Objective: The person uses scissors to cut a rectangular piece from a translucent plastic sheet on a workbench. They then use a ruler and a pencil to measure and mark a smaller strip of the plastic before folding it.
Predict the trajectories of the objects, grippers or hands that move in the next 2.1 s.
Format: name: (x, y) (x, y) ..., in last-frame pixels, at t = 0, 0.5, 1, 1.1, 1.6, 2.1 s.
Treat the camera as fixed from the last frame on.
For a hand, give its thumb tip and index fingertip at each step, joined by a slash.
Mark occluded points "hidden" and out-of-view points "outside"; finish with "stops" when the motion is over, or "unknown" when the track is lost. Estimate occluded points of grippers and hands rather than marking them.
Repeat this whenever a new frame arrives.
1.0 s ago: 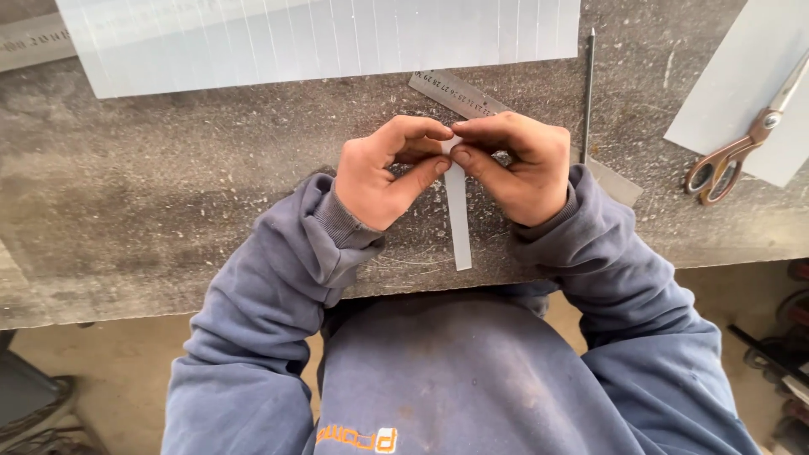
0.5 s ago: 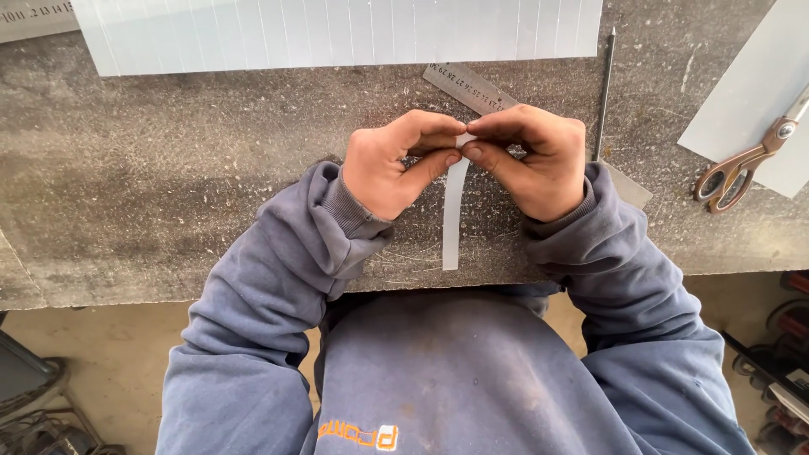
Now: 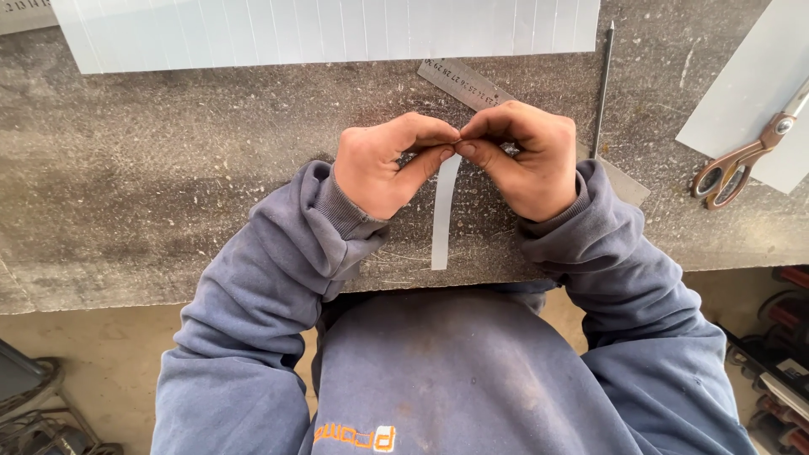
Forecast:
narrow translucent plastic strip: (444, 206) (475, 203) (576, 190) (677, 228) outside (790, 188)
left hand: (448, 150)/(453, 129) (455, 121)/(459, 103) (463, 147)/(456, 148) (479, 177)/(470, 174) (479, 158)/(469, 150) (776, 214)/outside
right hand: (461, 143)/(468, 130) (469, 140)/(472, 114) (585, 212)/(602, 181) (687, 238)/(706, 227) (788, 222)/outside (767, 208)/(791, 193)

